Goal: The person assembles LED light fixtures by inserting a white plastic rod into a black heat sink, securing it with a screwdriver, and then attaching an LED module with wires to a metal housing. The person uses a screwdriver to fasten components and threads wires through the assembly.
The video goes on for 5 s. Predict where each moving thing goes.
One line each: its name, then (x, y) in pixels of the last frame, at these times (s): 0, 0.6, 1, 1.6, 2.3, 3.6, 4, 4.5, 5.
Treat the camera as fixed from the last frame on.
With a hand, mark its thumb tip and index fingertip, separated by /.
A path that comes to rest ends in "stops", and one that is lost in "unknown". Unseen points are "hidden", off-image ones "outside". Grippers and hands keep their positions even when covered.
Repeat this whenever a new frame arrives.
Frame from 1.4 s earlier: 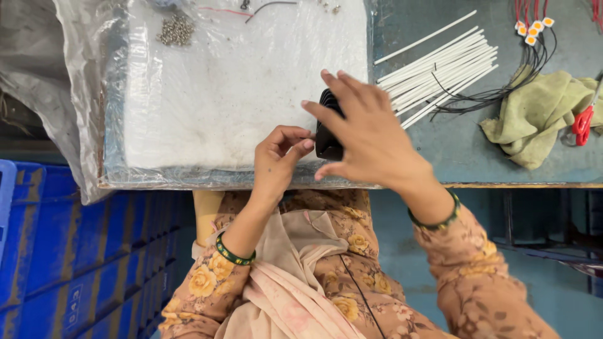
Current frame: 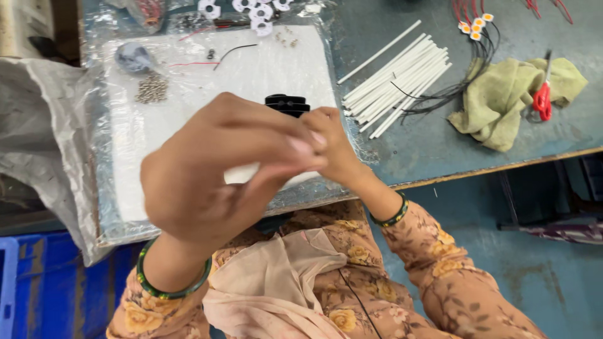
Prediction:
black finned heat sink: (286, 113) (282, 128) stops
red and black wire pair: hidden (221, 102) (186, 151) (260, 121) (382, 98) (350, 104) (332, 116) (325, 99) (302, 129)
long white plastic tube: hidden hidden hidden (408, 3) outside (530, 13) (514, 18) (496, 71) (430, 29)
left hand: (304, 158)/(275, 135) (275, 150)/(285, 141) (229, 157)/(246, 149) (272, 130)/(281, 117) (381, 122)/(384, 102) (364, 133)/(351, 66) (308, 133)/(305, 124) (312, 124)/(309, 118) (295, 142)/(293, 127)
right hand: (291, 148)/(291, 132) (324, 66)/(320, 62) (389, 54)/(383, 51) (373, 44)/(375, 35) outside (414, 67)/(425, 60) (425, 68)/(430, 54) (371, 87)/(382, 76) (317, 116)/(319, 108)

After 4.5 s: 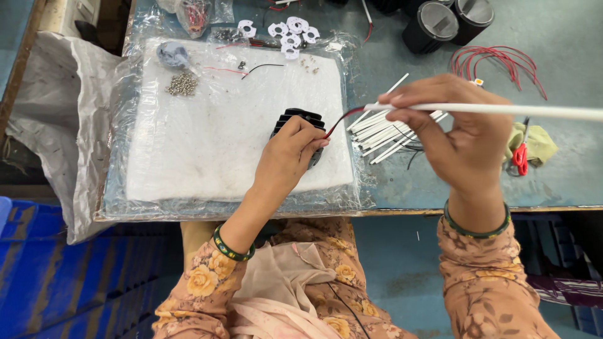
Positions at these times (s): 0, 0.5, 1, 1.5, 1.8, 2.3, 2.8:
red and black wire pair: (339, 121) (312, 145) hidden hidden hidden hidden hidden
long white plastic tube: (490, 109) (436, 77) (393, 85) (384, 82) (366, 84) (356, 81) (330, 92)
left hand: (324, 140)/(322, 134) (303, 155)/(304, 142) (307, 147)/(305, 143) (307, 152)/(302, 150) (301, 150)/(295, 146) (292, 152)/(287, 139) (319, 93)/(315, 54)
right hand: (391, 108)/(400, 101) (331, 133)/(333, 127) (315, 142)/(319, 135) (314, 142)/(318, 134) (307, 143)/(310, 138) (306, 145)/(307, 139) (298, 149)/(304, 143)

